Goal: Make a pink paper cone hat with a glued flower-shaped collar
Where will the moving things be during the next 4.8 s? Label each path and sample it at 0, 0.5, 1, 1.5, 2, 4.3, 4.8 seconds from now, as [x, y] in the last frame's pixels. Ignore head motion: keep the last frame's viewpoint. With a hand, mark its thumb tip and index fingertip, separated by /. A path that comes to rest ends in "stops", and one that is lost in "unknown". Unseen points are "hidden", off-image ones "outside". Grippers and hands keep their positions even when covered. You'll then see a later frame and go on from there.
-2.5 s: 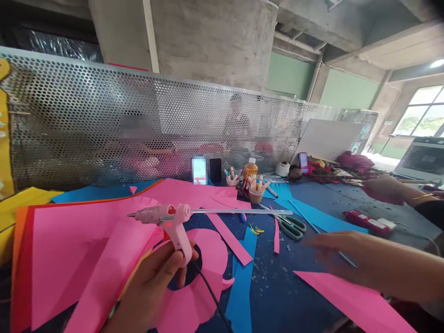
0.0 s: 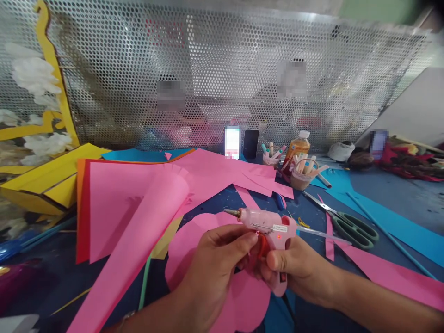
pink hot glue gun: [272, 231] [274, 229] [285, 220] [287, 218] [290, 217] [287, 219] [279, 228]
left hand: [260, 234]/[257, 242] [257, 231]/[250, 244] [249, 226]/[239, 237] [248, 226]/[248, 231] [249, 231]/[247, 227] outside [253, 233]/[244, 248]
right hand: [270, 260]/[270, 278] [279, 253]/[266, 268] [289, 231]/[269, 248] [292, 228]/[271, 244] [298, 229]/[274, 244] [285, 247]/[265, 241] [280, 268]/[258, 257]

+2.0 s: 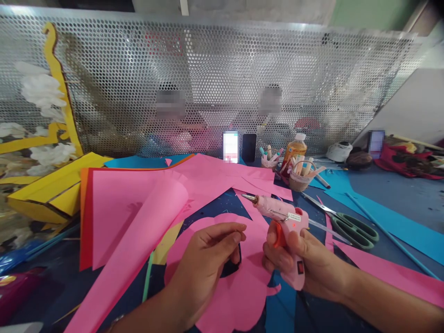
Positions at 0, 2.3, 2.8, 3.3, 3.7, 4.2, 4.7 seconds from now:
pink hot glue gun: [284, 219] [283, 221] [275, 230] [269, 237] [265, 239] [276, 227] [282, 217]
left hand: [246, 233]/[245, 230] outside [250, 236]/[242, 251] [252, 240]/[250, 249] [253, 237]/[249, 252] [243, 230]/[235, 238] [227, 215]/[223, 240]
right hand: [292, 230]/[270, 246] [281, 249]/[262, 244] [276, 269]/[256, 259] [270, 286]/[264, 282] [269, 291]/[254, 276] [275, 266]/[259, 260] [279, 245]/[262, 241]

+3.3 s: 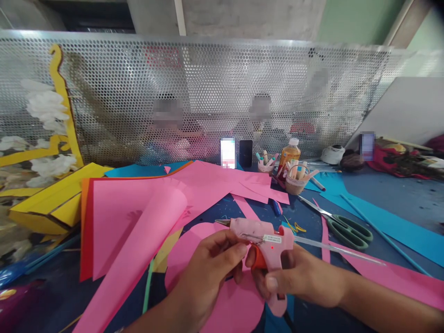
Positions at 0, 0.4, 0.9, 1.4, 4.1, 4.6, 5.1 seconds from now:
pink hot glue gun: [265, 240] [262, 242] [272, 230] [278, 220] stops
left hand: [250, 244]/[248, 253] [250, 241]/[247, 257] [241, 234]/[234, 243] [225, 220]/[222, 245] unknown
right hand: [266, 287]/[262, 285] [265, 292]/[252, 279] [271, 268]/[256, 263] [274, 247]/[259, 244] [270, 238]/[257, 241] [269, 238]/[258, 241] [272, 235]/[262, 237]

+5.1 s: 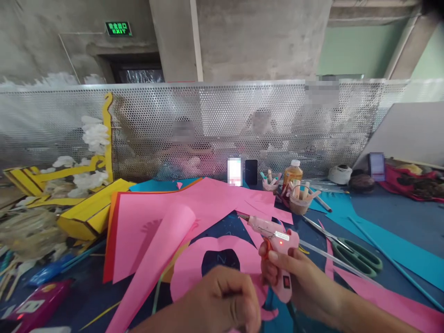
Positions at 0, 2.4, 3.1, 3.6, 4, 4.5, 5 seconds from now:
pink hot glue gun: [276, 238] [281, 235] [272, 247] [268, 255] [273, 248] [270, 254] [270, 262]
right hand: [268, 251]/[261, 253] [272, 243]/[269, 253] [269, 265]/[259, 267] [269, 273]/[260, 286] [278, 266]/[254, 261] [279, 273]/[262, 277] [282, 283]/[257, 290]

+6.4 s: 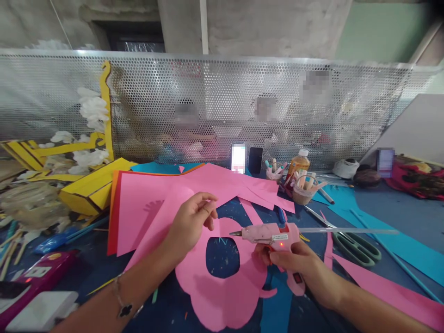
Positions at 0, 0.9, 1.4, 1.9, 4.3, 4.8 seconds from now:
pink hot glue gun: [275, 238] [263, 244] [262, 249] [258, 250] [268, 256] hidden
pink flower-shaped paper collar: [222, 270] [225, 284] [226, 284] [226, 284] [239, 286] [235, 285]
left hand: [216, 201]/[217, 201] [227, 242]/[230, 240] [217, 234]/[218, 240] [226, 241]/[234, 241] [223, 230]/[222, 236] [216, 234]/[211, 239]
right hand: [268, 254]/[261, 252] [258, 254]/[251, 255] [254, 258]/[266, 269] [256, 256]/[267, 270] [262, 262]/[278, 279] unknown

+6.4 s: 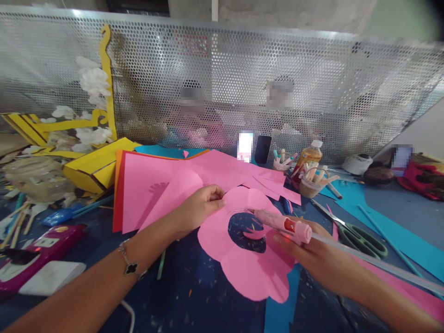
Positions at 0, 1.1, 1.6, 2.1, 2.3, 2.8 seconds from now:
pink flower-shaped paper collar: [246, 240] [244, 226] [243, 224] [242, 223] [241, 221] [240, 216]
left hand: [228, 203]/[224, 203] [224, 194]/[220, 196] [225, 193]/[219, 195] [223, 192]/[218, 195] [223, 191]/[217, 193] [223, 189]/[216, 191]

